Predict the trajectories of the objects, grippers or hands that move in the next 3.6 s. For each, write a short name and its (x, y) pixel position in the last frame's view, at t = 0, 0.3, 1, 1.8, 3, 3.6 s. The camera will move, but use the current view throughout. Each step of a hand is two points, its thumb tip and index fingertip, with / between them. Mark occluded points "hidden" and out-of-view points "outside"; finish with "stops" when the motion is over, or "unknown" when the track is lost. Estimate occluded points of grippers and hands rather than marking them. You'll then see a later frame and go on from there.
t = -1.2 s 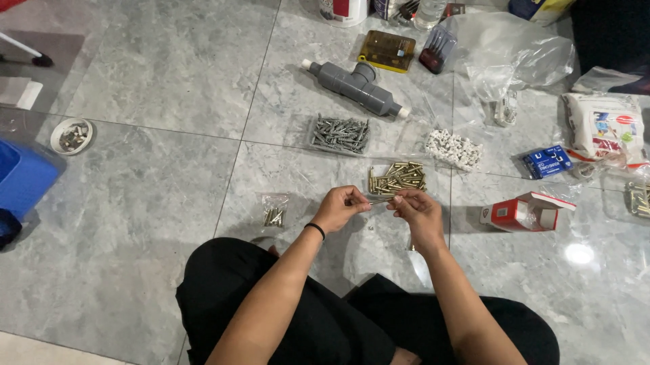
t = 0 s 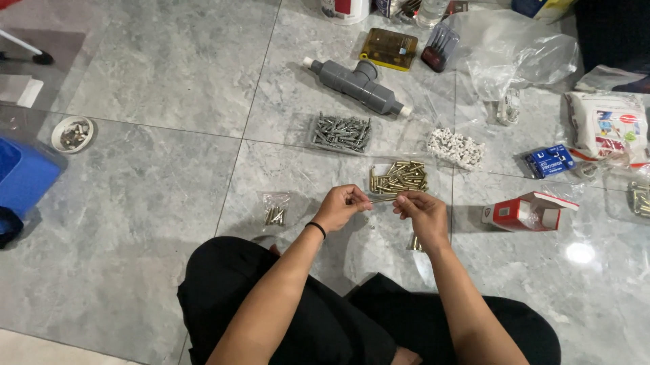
brass-colored expansion bolt: (381, 201) (373, 206) (362, 187) (377, 199) stops
small metal nut: (372, 226) (372, 226) (372, 226) (372, 226) (378, 229) (395, 197)
left hand: (371, 205)/(368, 202) (374, 217)/(375, 204) (361, 194)/(361, 195) (369, 205)/(371, 207) stops
right hand: (400, 198)/(400, 196) (379, 206)/(380, 205) (371, 220)/(371, 214) (386, 196)/(388, 193) (377, 234)/(376, 227) (397, 205)/(395, 192)

